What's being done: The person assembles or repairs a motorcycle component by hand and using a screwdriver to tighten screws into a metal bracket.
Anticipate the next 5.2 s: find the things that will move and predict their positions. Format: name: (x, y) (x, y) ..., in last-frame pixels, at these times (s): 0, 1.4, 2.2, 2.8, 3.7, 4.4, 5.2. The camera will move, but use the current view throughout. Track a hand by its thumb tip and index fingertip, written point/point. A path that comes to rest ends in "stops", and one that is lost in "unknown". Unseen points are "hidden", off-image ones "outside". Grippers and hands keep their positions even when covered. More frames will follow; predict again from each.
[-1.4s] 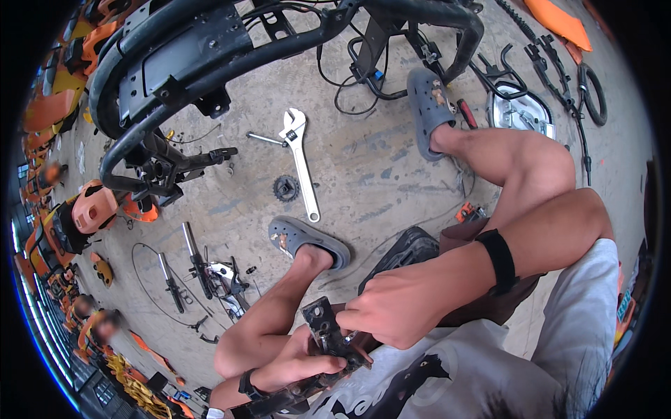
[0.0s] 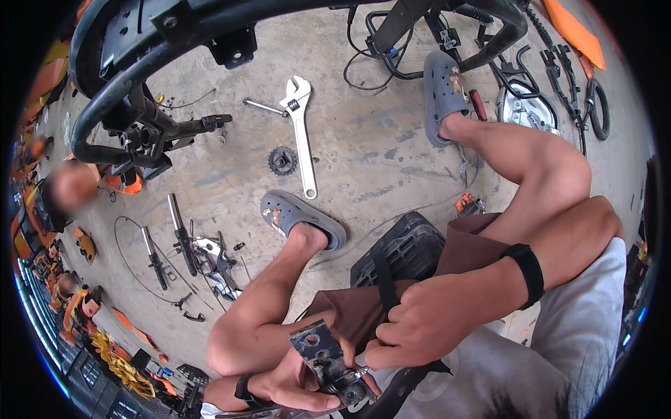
black metal kickstand bracket with spring: (333, 373) (341, 368) (331, 362) (334, 357) (349, 351) (354, 371) (352, 384)
small silver wrench: (363, 370) (370, 360) (360, 345) (360, 349) (383, 352) (377, 364) (382, 377)
left hand: (332, 406)/(351, 364) (296, 261)/(357, 340) (286, 321)/(338, 318) (312, 356)/(336, 320) (359, 389)/(362, 346) (323, 396)/(376, 377) outside/(370, 378)
right hand: (393, 349)/(393, 341) (388, 367)/(399, 354) (378, 352)/(390, 345) (382, 336)/(397, 320) (427, 330)/(417, 327) (418, 337)/(404, 336) (411, 363)/(411, 353)

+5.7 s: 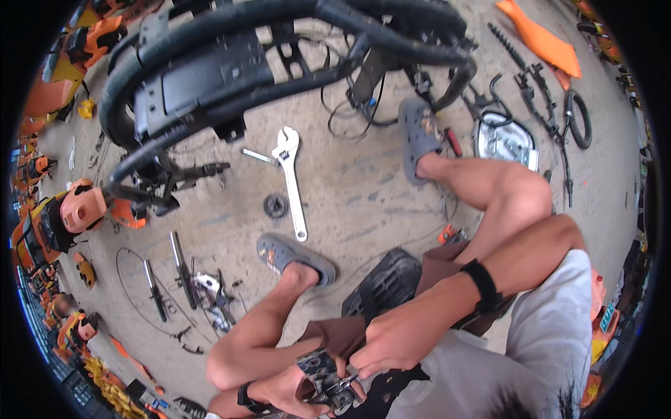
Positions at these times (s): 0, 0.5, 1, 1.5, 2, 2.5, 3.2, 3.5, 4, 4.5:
black metal kickstand bracket with spring: (329, 383) (312, 335) (297, 285) (285, 239) (282, 227) (297, 245) (351, 304) (348, 327) (338, 354) (334, 356)
small silver wrench: (350, 378) hidden hidden hidden hidden hidden (362, 287) (356, 307) (348, 336) (357, 354)
left hand: (353, 298)/(354, 354) (354, 328)/(333, 295) (337, 304)/(325, 282) (335, 314)/(325, 296) (328, 292)/(313, 275) (338, 313)/(328, 290) (354, 326)/(377, 291) (355, 355)/(376, 327) (331, 349)/(355, 342) (316, 275)/(359, 345)
right hand: (370, 377)/(383, 364) (340, 302)/(338, 294) (324, 262)/(320, 255) (311, 262)/(322, 248) (310, 263)/(335, 246) (312, 259)/(329, 247) (362, 298)/(376, 280) (365, 318)/(372, 308) (363, 338)/(366, 318) (373, 347)/(376, 328)

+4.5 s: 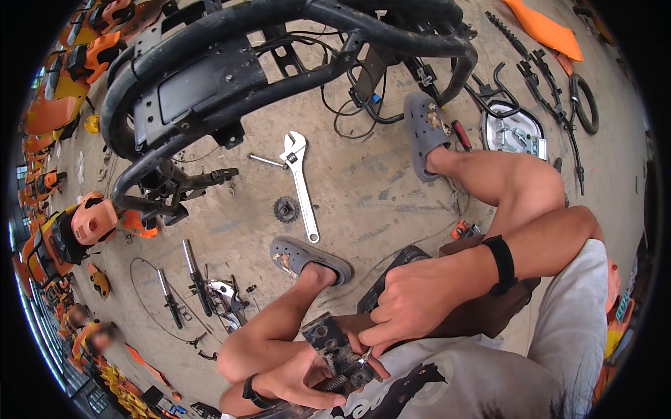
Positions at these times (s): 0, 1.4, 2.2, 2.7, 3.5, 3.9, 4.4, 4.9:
black metal kickstand bracket with spring: (342, 358) (348, 363) (329, 371) (339, 379) (333, 360) (344, 358) (344, 377) (343, 379)
small silver wrench: (366, 355) (366, 365) (349, 368) (355, 374) (354, 361) (360, 362) (361, 371) (363, 375)
left hand: (324, 277)/(367, 346) (343, 331)/(382, 379) (347, 265)/(390, 376) (315, 315)/(391, 371) (323, 364)/(366, 337) (343, 387)/(379, 355) (342, 298)/(369, 366) (342, 294)/(366, 368)
right hand: (383, 349)/(386, 329) (381, 366)/(375, 356) (363, 368)/(368, 349) (373, 374)/(392, 343) (381, 346)/(373, 352) (369, 365)/(384, 349) (376, 373)/(394, 351) (381, 375)/(393, 357)

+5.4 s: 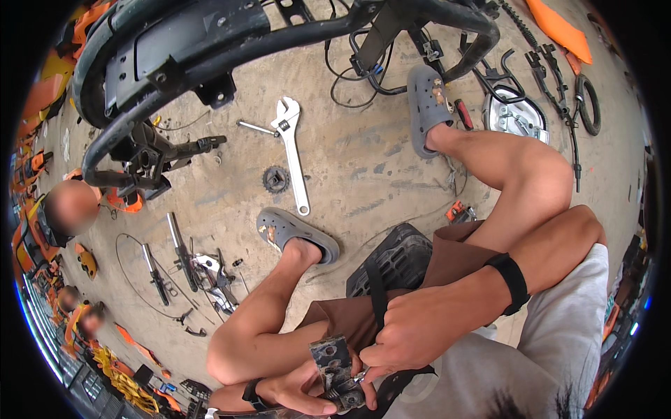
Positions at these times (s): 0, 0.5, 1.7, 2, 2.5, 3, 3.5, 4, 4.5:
black metal kickstand bracket with spring: (339, 381) (343, 386) (333, 342) (331, 328) (329, 282) (321, 245) (292, 258) (245, 274) (246, 290)
small silver wrench: (361, 375) (365, 379) (349, 326) (354, 317) hidden hidden hidden hidden hidden
left hand: (314, 378)/(370, 395) (329, 392)/(377, 394) (307, 335)/(340, 310) (339, 342)/(364, 314) (351, 296)/(366, 295) (339, 254)/(356, 259) (331, 264)/(345, 259) (240, 294)/(239, 273) (244, 302)/(252, 298)
right hand: (380, 376)/(393, 353) (389, 379)/(400, 354) (361, 336)/(372, 316) (367, 329)/(373, 307) (377, 309)/(383, 298) (361, 288)/(363, 273) (390, 304)/(390, 288) (426, 144)/(429, 145) (413, 169)/(418, 162)

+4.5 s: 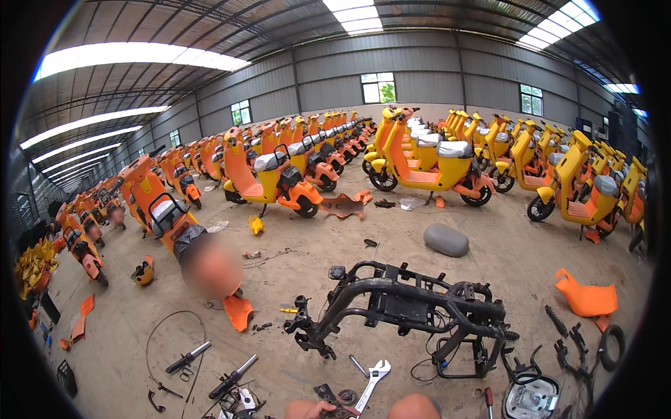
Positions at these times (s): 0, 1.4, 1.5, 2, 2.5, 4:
black metal kickstand bracket with spring: (334, 404) (350, 411) (355, 417) outside (359, 418) outside
small silver wrench: hidden (531, 406) (529, 405) (409, 409) outside outside
left hand: (328, 408)/(329, 411) (344, 408)/(356, 410) (350, 413)/(363, 414) outside/(377, 417) outside/(366, 414) outside
right hand: outside (519, 405)/(517, 406) (528, 401)/(523, 403) (405, 413)/(399, 417) outside outside

